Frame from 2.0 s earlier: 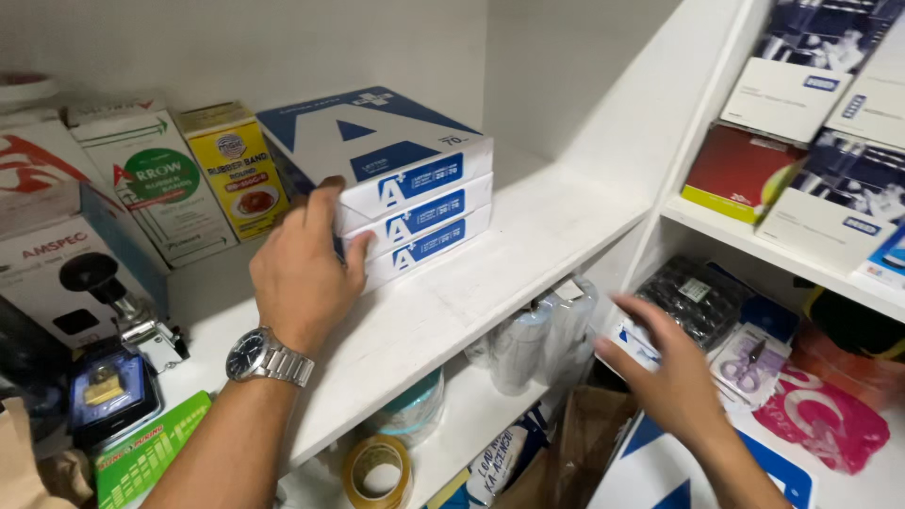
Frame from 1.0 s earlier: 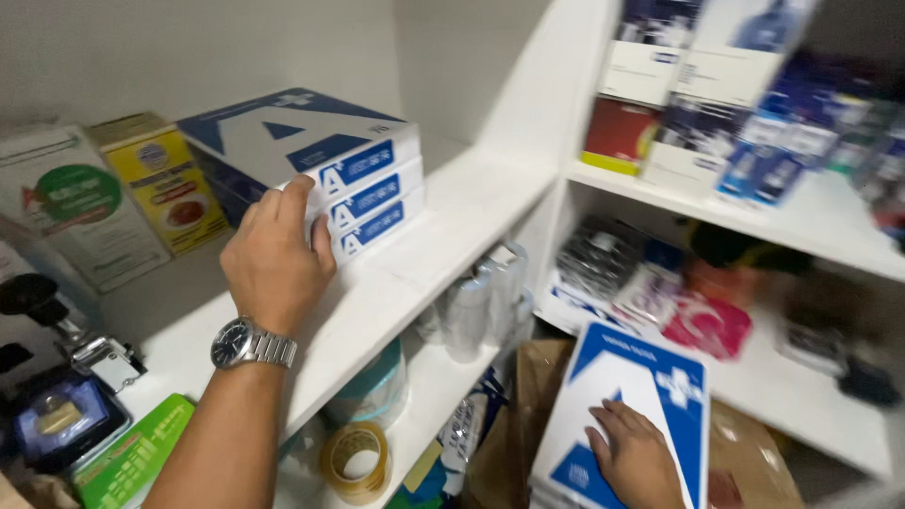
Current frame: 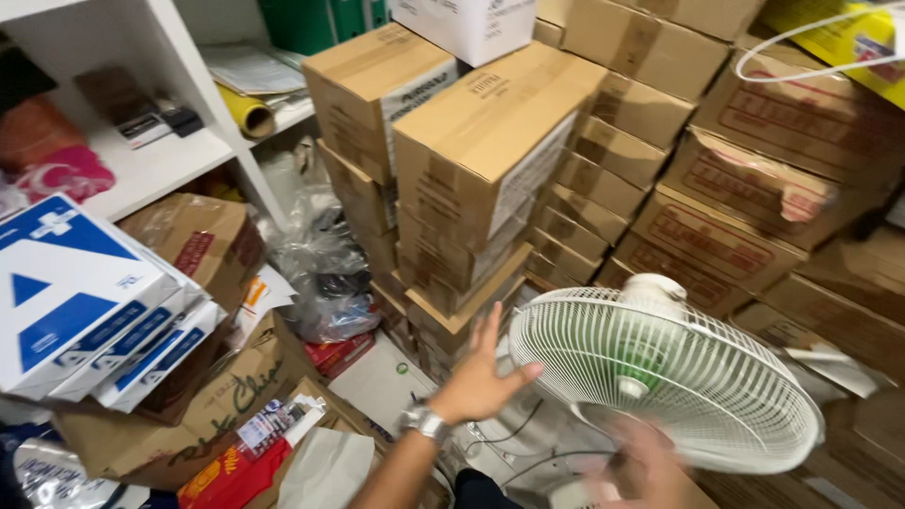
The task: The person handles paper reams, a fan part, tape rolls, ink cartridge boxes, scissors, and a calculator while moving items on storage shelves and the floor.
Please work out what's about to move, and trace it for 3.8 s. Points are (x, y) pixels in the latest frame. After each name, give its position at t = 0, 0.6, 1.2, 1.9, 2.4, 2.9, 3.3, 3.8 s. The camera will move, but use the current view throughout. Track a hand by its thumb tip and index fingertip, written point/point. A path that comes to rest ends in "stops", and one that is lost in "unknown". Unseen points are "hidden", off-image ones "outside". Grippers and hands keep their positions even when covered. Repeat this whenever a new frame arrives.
white electric fan: (653, 379) (643, 359) (643, 358) (626, 374) (640, 379) (642, 379) (643, 384) (624, 370)
left hand: (546, 372)/(497, 305) (578, 319)/(529, 274) (576, 309)/(532, 267) (559, 300)/(534, 260) (582, 313)/(553, 265) (573, 301)/(541, 265) (554, 307)/(524, 280) (486, 331)/(469, 320)
right hand: (595, 478)/(621, 429) (721, 422)/(794, 405) (714, 429)/(793, 411) (675, 449)/(763, 468) (681, 468)/(766, 488) (679, 461)/(788, 456) (677, 466)/(804, 450) (525, 471)/(537, 428)

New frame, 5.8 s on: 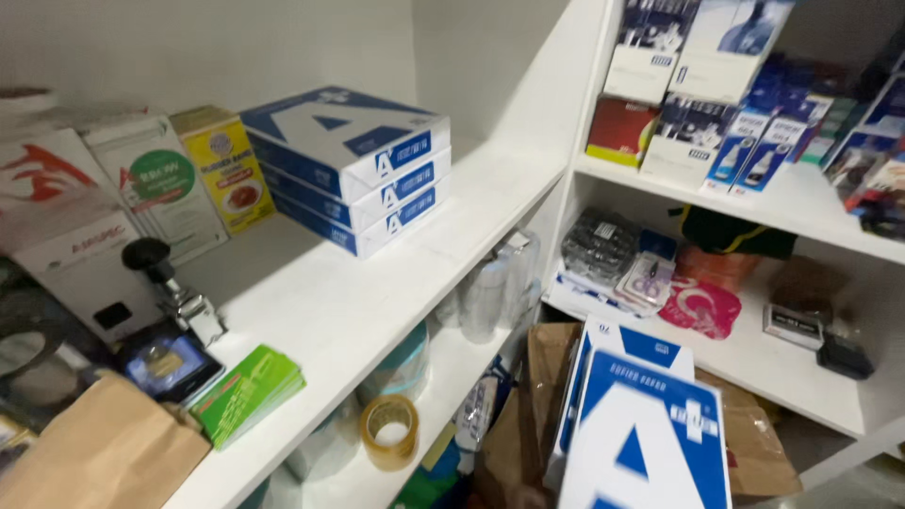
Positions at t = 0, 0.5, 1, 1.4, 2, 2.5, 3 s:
blue and white paper ream: hidden hidden (676, 308) (574, 216) (526, 164) (478, 142) (489, 148)
blue and white paper ream: (639, 344) (639, 344) (639, 344) (639, 344) (639, 344) (639, 344) (669, 377)

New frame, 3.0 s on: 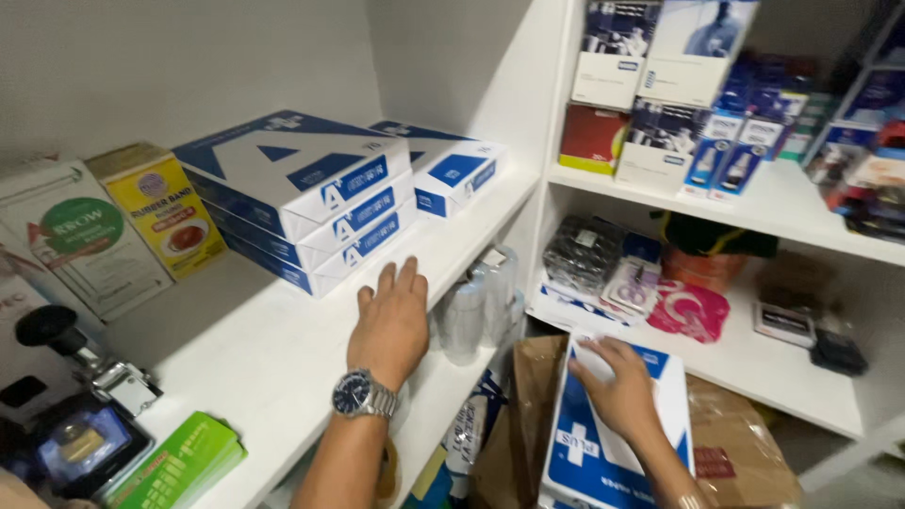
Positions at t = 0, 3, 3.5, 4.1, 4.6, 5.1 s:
blue and white paper ream: (622, 421) hidden hidden (542, 201) (535, 198) (483, 147)

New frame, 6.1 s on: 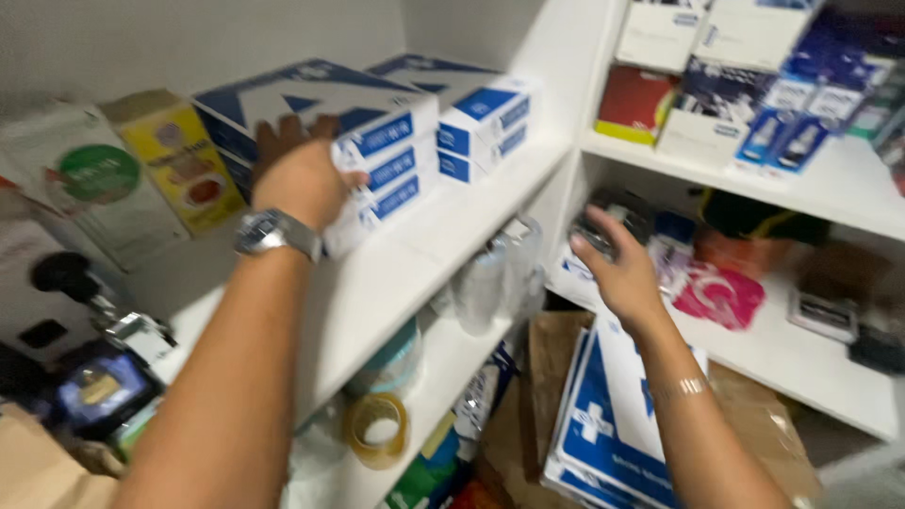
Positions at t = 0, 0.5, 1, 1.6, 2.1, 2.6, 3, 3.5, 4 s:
blue and white paper ream: (615, 417) (631, 402) (595, 399) (587, 403) (581, 408) (582, 445) (578, 448) (590, 483) (634, 394)
left hand: (361, 180)/(332, 134) (557, 343)/(563, 304) (575, 466)/(554, 462) (549, 467)/(539, 459) (518, 459)/(503, 428) (538, 455)/(531, 457) (566, 474)/(549, 489) outside/(536, 505) (605, 467)/(565, 421)
right hand: (570, 245)/(588, 217) (680, 493)/(691, 491) outside (653, 427)/(665, 415) (635, 433)/(688, 437) outside (627, 505)/(674, 494) outside outside/(679, 460)

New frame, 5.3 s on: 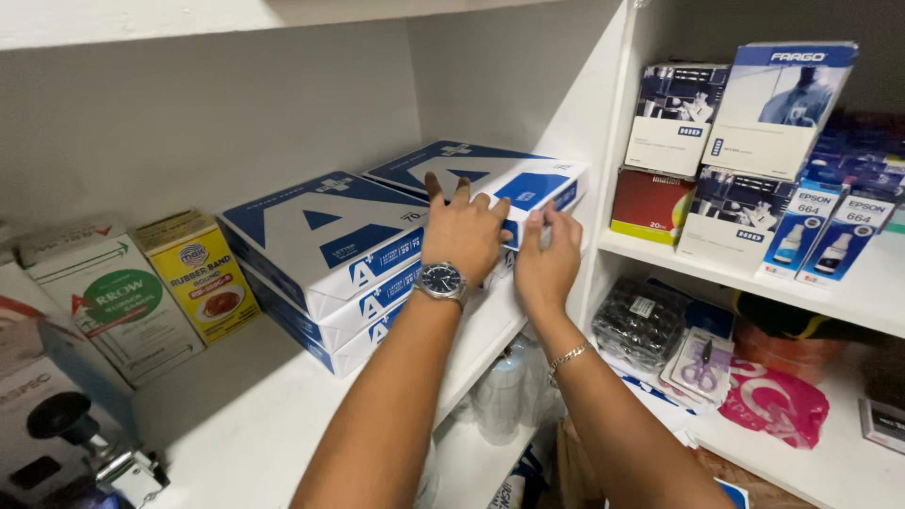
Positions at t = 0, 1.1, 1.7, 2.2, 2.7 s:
blue and white paper ream: (488, 177) hidden hidden hidden (474, 193)
left hand: (514, 240)/(505, 211) outside outside outside (654, 443)/(616, 442)
right hand: (536, 220)/(545, 215) outside outside outside outside

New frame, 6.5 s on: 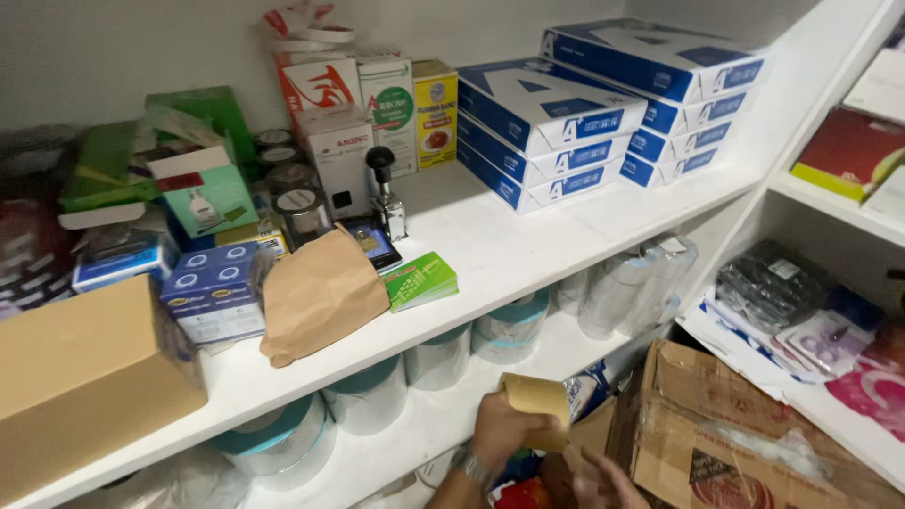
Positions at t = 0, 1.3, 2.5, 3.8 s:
stack of yellowish tape rolls: (536, 410) (437, 339) (425, 256) (420, 267)
yellowish tape roll: hidden (445, 177) (427, 174) (427, 174)
yellowish tape roll: hidden hidden (443, 240) (441, 167)
left hand: (562, 431)/(546, 405) (452, 373)/(448, 310) (430, 263)/(410, 228) (406, 275)/(404, 242)
right hand: (582, 501)/(585, 464) (473, 200)/(467, 178) (464, 306)/(458, 265) (459, 194)/(439, 169)

